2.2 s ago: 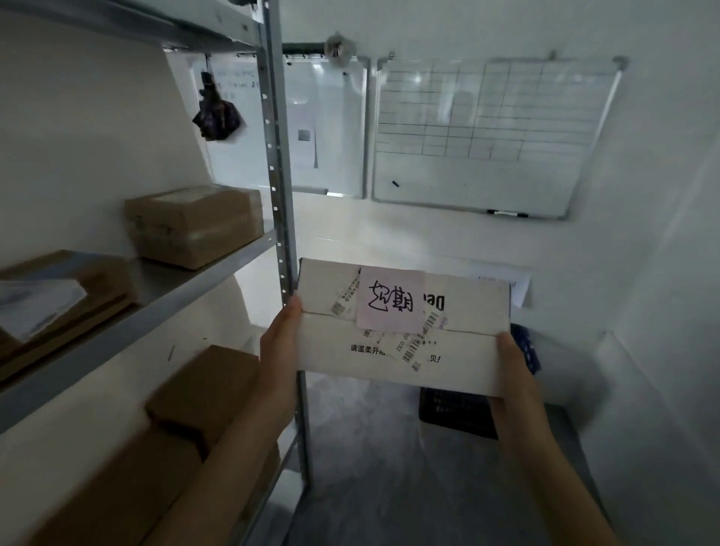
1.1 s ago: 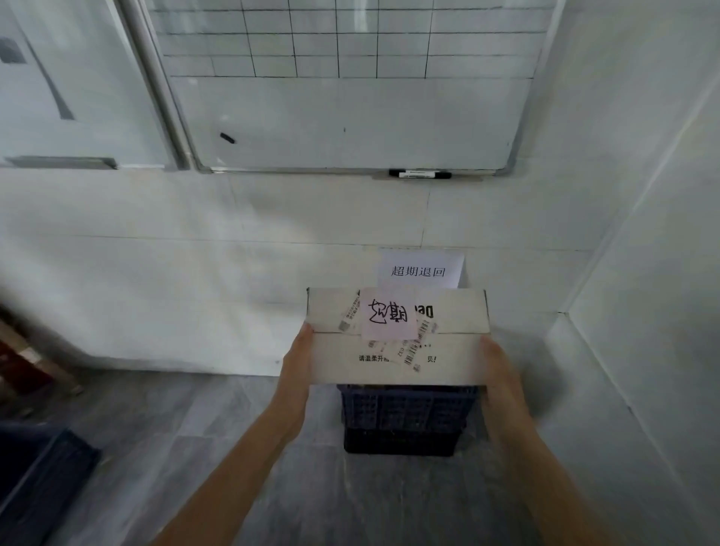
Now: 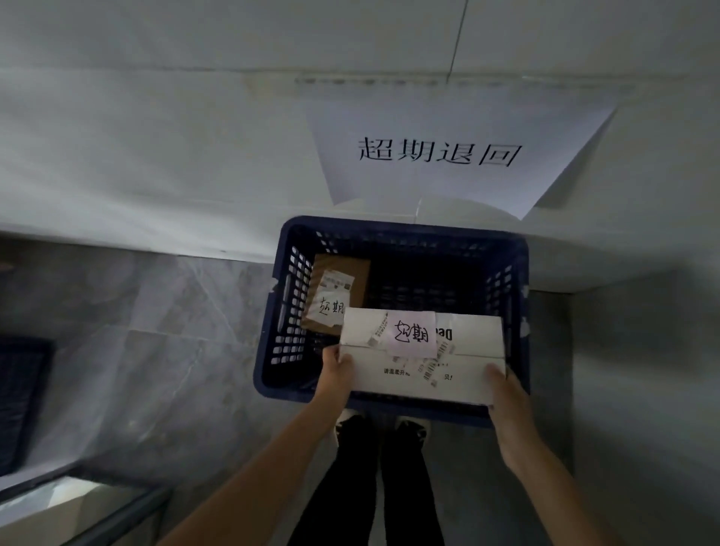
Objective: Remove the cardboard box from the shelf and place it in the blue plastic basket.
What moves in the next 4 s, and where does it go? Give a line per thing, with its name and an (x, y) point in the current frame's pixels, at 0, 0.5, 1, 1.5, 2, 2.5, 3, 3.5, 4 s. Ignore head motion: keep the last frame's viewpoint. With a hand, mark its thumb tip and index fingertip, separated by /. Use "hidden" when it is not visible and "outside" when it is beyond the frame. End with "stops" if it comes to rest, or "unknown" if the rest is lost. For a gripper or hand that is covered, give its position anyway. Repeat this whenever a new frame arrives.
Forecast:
white cardboard box with pink note: (422, 355) (433, 304) (420, 289) (404, 285) (404, 285) hidden hidden hidden hidden
left hand: (345, 354)/(342, 347) (371, 311)/(370, 291) (364, 304)/(366, 276) (335, 291)/(335, 256) unknown
right hand: (489, 366)/(484, 356) (477, 319)/(476, 318) (454, 315)/(457, 303) (412, 261)/(417, 232) unknown

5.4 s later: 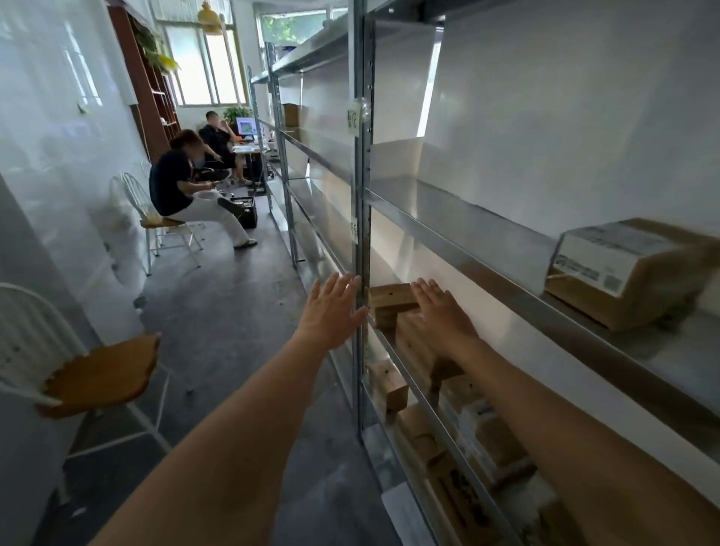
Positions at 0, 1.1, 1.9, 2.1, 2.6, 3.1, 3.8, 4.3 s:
small brown box with pink note: (391, 304) (391, 304) (398, 282) (398, 273) (399, 274) (401, 261) (402, 259) (419, 283)
left hand: (365, 307)/(357, 272) (395, 272)/(397, 264) (388, 262)/(395, 273) (390, 257)/(390, 263) (394, 252)/(403, 264) (387, 247)/(398, 254) (388, 247)/(399, 248) (408, 264)/(423, 266)
right hand: (409, 307)/(413, 279) (401, 283)/(421, 285) (412, 274)/(413, 286) (411, 270)/(410, 278) (404, 265)/(416, 277) (422, 255)/(440, 269) (411, 255)/(419, 261) (426, 280)/(436, 287)

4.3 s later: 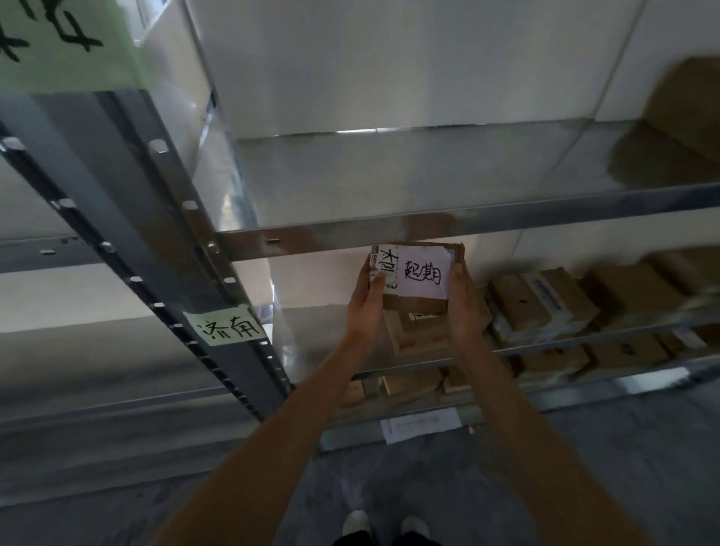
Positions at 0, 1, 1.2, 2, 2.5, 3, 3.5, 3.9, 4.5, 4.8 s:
small brown box with pink note: (415, 277) outside outside outside outside outside outside outside outside outside
left hand: (378, 273)/(375, 257) (713, 290)/(703, 292) outside outside outside outside outside outside outside outside
right hand: (455, 265)/(439, 261) outside outside outside outside outside outside outside outside outside

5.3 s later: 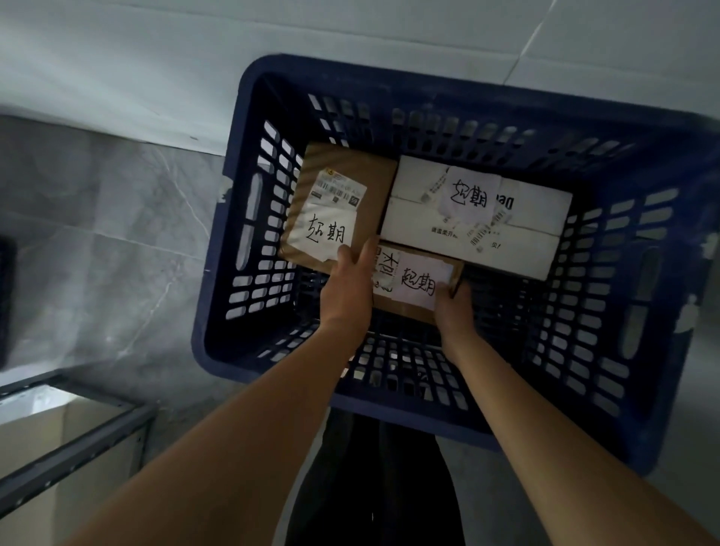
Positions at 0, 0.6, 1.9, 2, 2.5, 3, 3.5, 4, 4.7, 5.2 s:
small brown box with pink note: (413, 281) (367, 356) hidden hidden hidden hidden hidden hidden hidden hidden
left hand: (349, 290)/(369, 235) (196, 125)/outside unknown
right hand: (442, 283)/(450, 275) (222, 125)/(277, 27) unknown

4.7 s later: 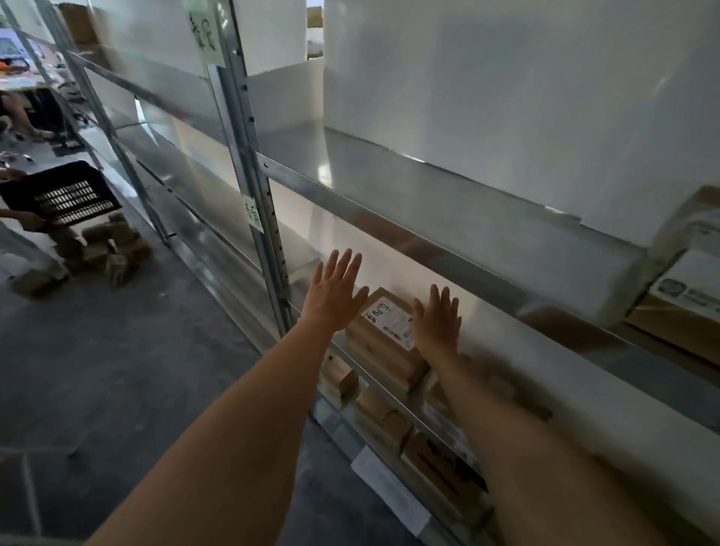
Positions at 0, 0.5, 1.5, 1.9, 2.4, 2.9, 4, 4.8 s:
brown box with white label and red print: (388, 335) (391, 336) (361, 319) (361, 317) stops
brown box with blue-printed tape: (456, 411) (456, 411) (456, 411) (456, 411) (456, 411) (485, 415) (489, 386) (453, 394)
left hand: (369, 285)/(357, 250) (374, 304)/(370, 312) (334, 264)/(344, 287) (335, 282)/(344, 286) (401, 281)/(409, 263) (446, 370)/(452, 381) (446, 340)/(451, 346) (412, 373)/(425, 357)
right hand: (414, 302)/(431, 287) (428, 333)/(440, 347) (403, 312)/(396, 332) (381, 325)/(392, 331) (457, 324)/(479, 322) (523, 421)/(549, 442) (553, 402)/(537, 402) (483, 433)/(487, 432)

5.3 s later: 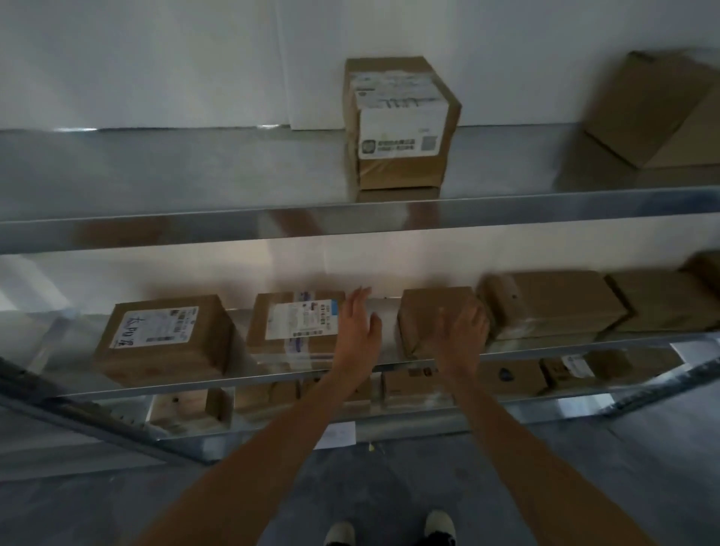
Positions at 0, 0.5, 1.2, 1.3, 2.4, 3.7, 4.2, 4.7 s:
small brown box marked 7786: (436, 321) (447, 319) (446, 296) (448, 296) (424, 324) (463, 310) stops
long brown box with white and blue label: (551, 307) (551, 307) (551, 307) (551, 307) (551, 307) (541, 306) (537, 305) (512, 317)
left hand: (373, 314)/(368, 287) (422, 313)/(428, 318) (408, 297)/(416, 300) (409, 298)/(416, 299) (398, 323)/(394, 318) (510, 286)/(507, 289) (523, 303)/(504, 294) (505, 313)/(481, 291)
right hand: (442, 310)/(467, 300) (478, 305)/(477, 304) (495, 276)/(478, 288) (491, 281)/(479, 293) (453, 324)/(451, 318) (656, 275)/(631, 282) (635, 287)/(630, 283) (589, 308)/(576, 304)

